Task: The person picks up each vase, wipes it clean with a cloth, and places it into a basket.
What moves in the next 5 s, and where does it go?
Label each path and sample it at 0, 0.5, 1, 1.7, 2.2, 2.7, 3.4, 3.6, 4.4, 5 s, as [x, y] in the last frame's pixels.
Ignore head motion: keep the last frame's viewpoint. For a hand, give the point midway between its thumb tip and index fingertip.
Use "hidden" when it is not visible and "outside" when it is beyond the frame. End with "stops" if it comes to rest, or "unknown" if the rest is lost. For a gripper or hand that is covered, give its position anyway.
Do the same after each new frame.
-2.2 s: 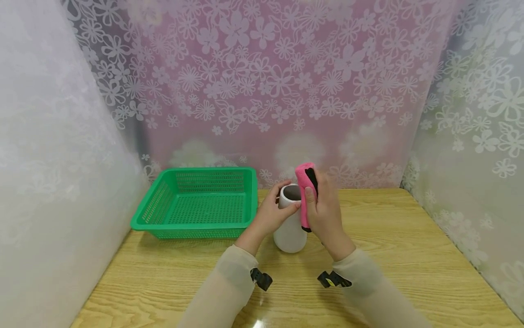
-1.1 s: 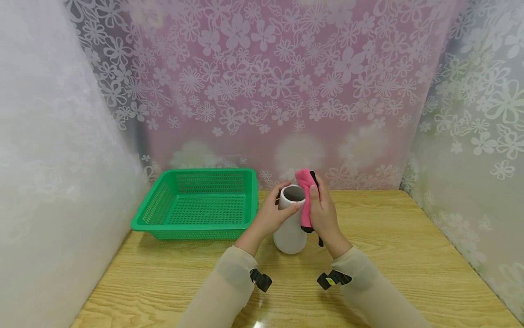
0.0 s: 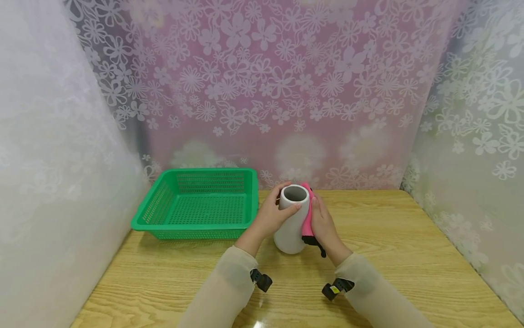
pink cloth with black trim: [309, 216] [309, 233] [311, 242] [316, 243] [321, 242] [329, 235] [346, 222] [350, 220] [358, 217] [360, 221]
right hand: [316, 193] [314, 205] [313, 213] [314, 218] [317, 220] [324, 213] [340, 200] [345, 198] [355, 199] [357, 205]

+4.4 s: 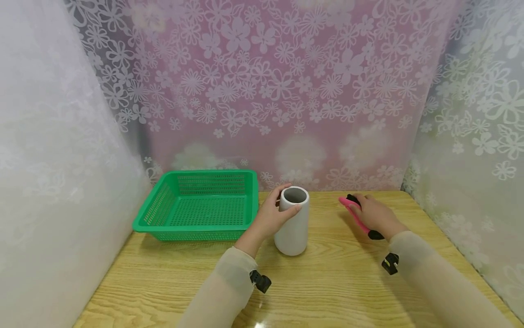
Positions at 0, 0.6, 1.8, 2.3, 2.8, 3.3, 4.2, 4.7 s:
left hand: [302, 193] [301, 194] [301, 194] [299, 195] [297, 207] [294, 214] [296, 219] [298, 220]
right hand: [355, 200] [357, 206] [354, 212] [354, 213] stops

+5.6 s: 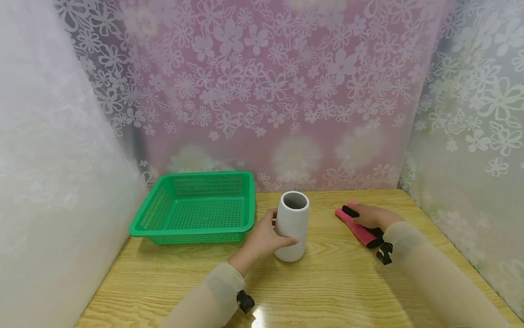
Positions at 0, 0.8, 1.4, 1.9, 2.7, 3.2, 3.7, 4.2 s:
white ceramic vase: [292, 228] [287, 218] [276, 202] [258, 188] [230, 180] [212, 175] [202, 177] [193, 175]
left hand: [296, 224] [290, 214] [278, 199] [262, 188] [235, 180] [219, 177] [207, 178] [198, 176]
right hand: [354, 213] [356, 211] [349, 210] [338, 206] [315, 201] [296, 197] [277, 195] [258, 200]

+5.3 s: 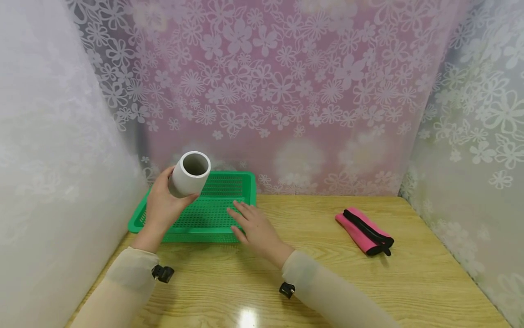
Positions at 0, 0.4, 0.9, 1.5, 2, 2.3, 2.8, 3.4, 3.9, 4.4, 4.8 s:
white ceramic vase: [188, 178] [190, 180] [191, 186] [192, 192] [193, 196] [192, 199] [190, 203] [190, 207] stops
left hand: [194, 181] [194, 183] [195, 188] [195, 193] [195, 197] [195, 200] [196, 203] [201, 206] stops

